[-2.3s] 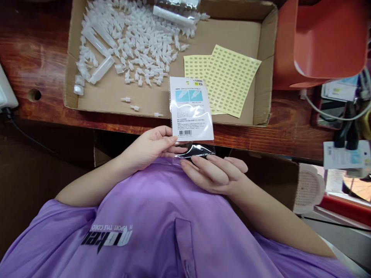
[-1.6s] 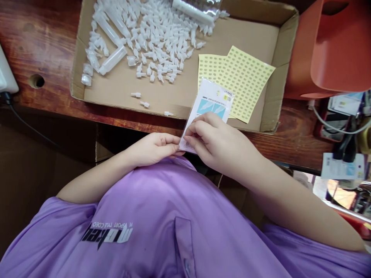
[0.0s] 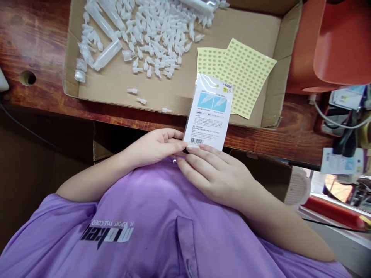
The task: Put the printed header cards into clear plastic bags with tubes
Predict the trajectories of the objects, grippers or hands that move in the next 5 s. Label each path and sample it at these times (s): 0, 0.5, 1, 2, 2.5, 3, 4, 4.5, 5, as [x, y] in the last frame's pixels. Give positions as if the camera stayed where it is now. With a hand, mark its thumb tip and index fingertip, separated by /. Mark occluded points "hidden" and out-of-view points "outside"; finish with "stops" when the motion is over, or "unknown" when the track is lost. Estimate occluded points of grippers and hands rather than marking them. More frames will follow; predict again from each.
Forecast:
printed header card in clear bag: [209, 114] [210, 118] [205, 115] [206, 114] [205, 118] [194, 122] [166, 141] [147, 179] [138, 160]
left hand: [192, 145]/[194, 142] [192, 147]/[192, 149] [183, 147]/[186, 145] [185, 145]/[178, 150] [187, 142]/[180, 143] [185, 154]/[179, 152] [181, 159]/[181, 148] [163, 177]/[167, 163] [139, 173]/[150, 152]
right hand: [189, 166]/[179, 163] [193, 150]/[190, 148] [186, 138]/[188, 141] [184, 135]/[186, 136] [210, 162]/[217, 155] [212, 155]/[211, 156] [196, 165]/[198, 160] [188, 174]/[186, 174] [181, 169]/[183, 171]

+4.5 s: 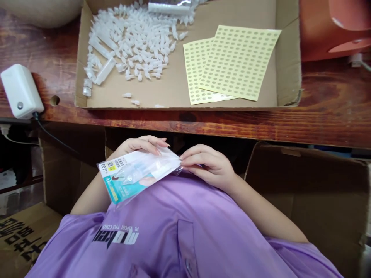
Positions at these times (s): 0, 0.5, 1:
printed header card in clear bag: [138, 171] [131, 154] [158, 170]
left hand: [152, 169]/[157, 155] [133, 167]/[144, 147] [157, 160]/[159, 162]
right hand: [184, 167]/[180, 167] [173, 161]/[172, 161] [174, 160]/[173, 159]

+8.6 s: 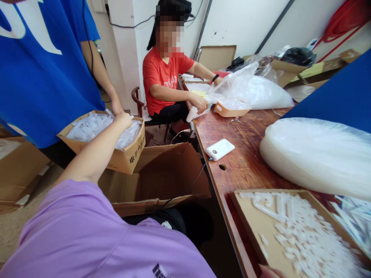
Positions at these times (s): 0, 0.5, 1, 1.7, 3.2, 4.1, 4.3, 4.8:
pair of small translucent tubes: hidden hidden hidden [200, 197] [236, 221] [242, 234] [244, 237] [245, 229]

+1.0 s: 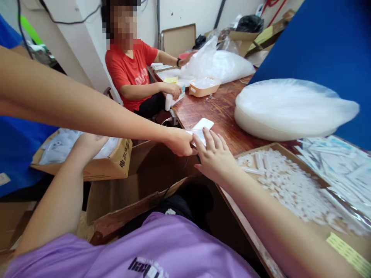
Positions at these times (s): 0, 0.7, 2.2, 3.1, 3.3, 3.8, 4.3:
pair of small translucent tubes: hidden [191, 179] [225, 189] [232, 198] [234, 200] [234, 193] [251, 196]
right hand: [195, 158]/[194, 134] [197, 192]/[194, 183] [249, 190]/[241, 189] [250, 202]/[246, 201] [258, 200]/[250, 193] [259, 207]/[252, 203] [277, 197]/[274, 193]

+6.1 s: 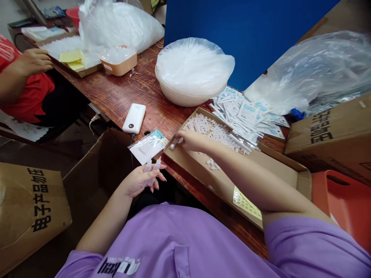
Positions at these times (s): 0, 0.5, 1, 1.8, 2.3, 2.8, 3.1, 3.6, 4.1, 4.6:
pair of small translucent tubes: [152, 168] [159, 166] [172, 171] [172, 173] [173, 173] [169, 177] [164, 178] [166, 180] [185, 187] [189, 194]
small clear tube cap: [174, 144] [173, 145] [184, 170] hidden hidden hidden hidden hidden hidden hidden
left hand: [160, 170]/[164, 167] [168, 166]/[170, 165] [181, 175]/[180, 175] [184, 182]/[181, 178] [184, 181]/[179, 178] [177, 187]/[173, 186] [174, 188]/[170, 188] [173, 185]/[174, 190] [192, 198]/[191, 199] [201, 207]/[193, 208]
right hand: [182, 143]/[174, 141] [179, 146]/[174, 139] [189, 173]/[184, 165] [182, 176]/[182, 174] [182, 174]/[181, 176] [179, 182]/[181, 181] [173, 181]/[174, 181] [176, 144]/[174, 140] [191, 185]/[185, 183] [192, 193]/[188, 190]

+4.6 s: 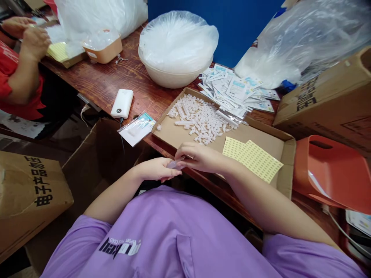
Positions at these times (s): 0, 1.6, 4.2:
pair of small translucent tubes: [173, 164] [160, 161] [149, 134]
left hand: [184, 173]/[179, 177] [167, 160]/[170, 165] [144, 127]/[153, 124]
right hand: [175, 162]/[174, 162] [196, 142]/[191, 140] [226, 142]/[229, 142]

